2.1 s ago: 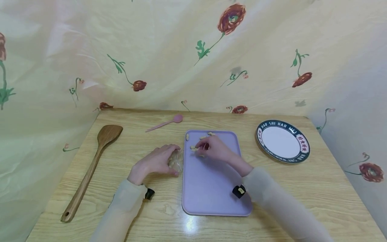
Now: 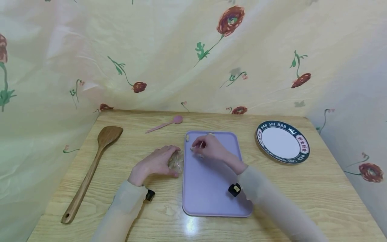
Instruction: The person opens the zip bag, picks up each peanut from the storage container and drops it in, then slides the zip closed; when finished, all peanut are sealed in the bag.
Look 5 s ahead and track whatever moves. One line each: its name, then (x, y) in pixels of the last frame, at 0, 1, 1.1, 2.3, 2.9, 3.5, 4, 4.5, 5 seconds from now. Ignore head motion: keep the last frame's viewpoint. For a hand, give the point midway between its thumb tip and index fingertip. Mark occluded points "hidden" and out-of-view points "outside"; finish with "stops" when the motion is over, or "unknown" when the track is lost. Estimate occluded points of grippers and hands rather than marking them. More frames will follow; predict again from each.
peanut in shell: (211, 134) (211, 135) (211, 135) (202, 142) (187, 156) (179, 159) hidden hidden hidden
right hand: (200, 150) (220, 135) (220, 135) (210, 144) (196, 158) (186, 160) (184, 161) (191, 156) (208, 140)

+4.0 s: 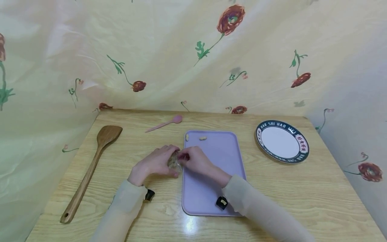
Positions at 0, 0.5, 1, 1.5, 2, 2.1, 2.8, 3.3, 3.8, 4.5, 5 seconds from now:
peanut in shell: (203, 138) (203, 138) (203, 138) (203, 138) (203, 138) (203, 138) (195, 146) (185, 155) (178, 161) hidden hidden
right hand: (184, 160) (190, 156) (208, 140) (212, 138) (211, 140) (211, 140) (204, 147) (194, 157) (185, 161) (189, 158) (201, 146)

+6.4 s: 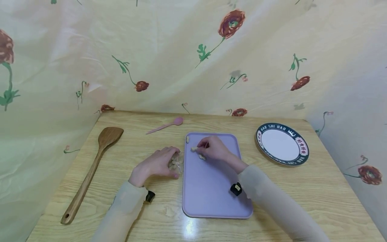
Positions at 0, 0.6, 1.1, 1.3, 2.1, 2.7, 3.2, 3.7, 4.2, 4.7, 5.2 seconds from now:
peanut in shell: (195, 149) (185, 156) (178, 165) hidden hidden hidden hidden hidden hidden hidden hidden
peanut in shell: (202, 157) (202, 157) (202, 157) (202, 157) (202, 157) (202, 157) (202, 157) (202, 157) (200, 155) (188, 156) (179, 160)
right hand: (204, 150) (194, 157) (187, 165) (186, 166) (187, 165) (207, 152) (211, 157) (210, 160) (208, 158) (196, 158) (187, 161)

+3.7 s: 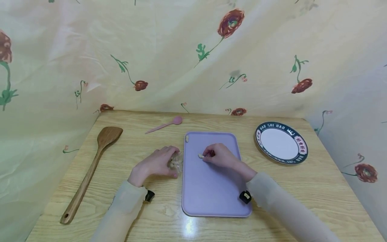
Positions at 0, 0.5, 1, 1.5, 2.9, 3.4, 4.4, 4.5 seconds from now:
peanut in shell: (201, 156) (199, 154) (188, 156) (179, 159) hidden hidden hidden hidden
right hand: (210, 159) (207, 157) (196, 158) (187, 161) (194, 146) (195, 139) (195, 141) (196, 142)

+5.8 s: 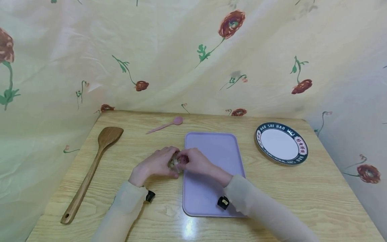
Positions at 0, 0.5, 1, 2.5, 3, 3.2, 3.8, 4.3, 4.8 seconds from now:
clear plastic zip bag: (174, 163) (174, 164) (176, 163) (173, 163) (175, 170) (174, 172) (174, 175) (173, 177) (177, 181)
left hand: (186, 164) (186, 164) (186, 163) (185, 152) (182, 154) (183, 152) (186, 156) (187, 157) (192, 161)
right hand: (183, 164) (184, 162) (194, 160) (191, 157) (193, 155) (192, 154) (190, 156) (191, 156) (192, 160)

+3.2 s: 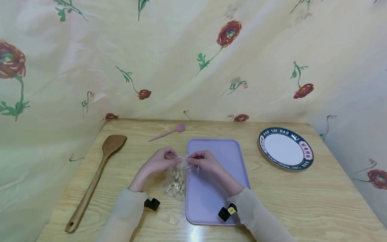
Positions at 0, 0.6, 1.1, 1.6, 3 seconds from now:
clear plastic zip bag: (176, 178) (176, 181) (176, 183) (179, 187) (178, 185)
left hand: (185, 158) (188, 162) (189, 163) (193, 167) (172, 169)

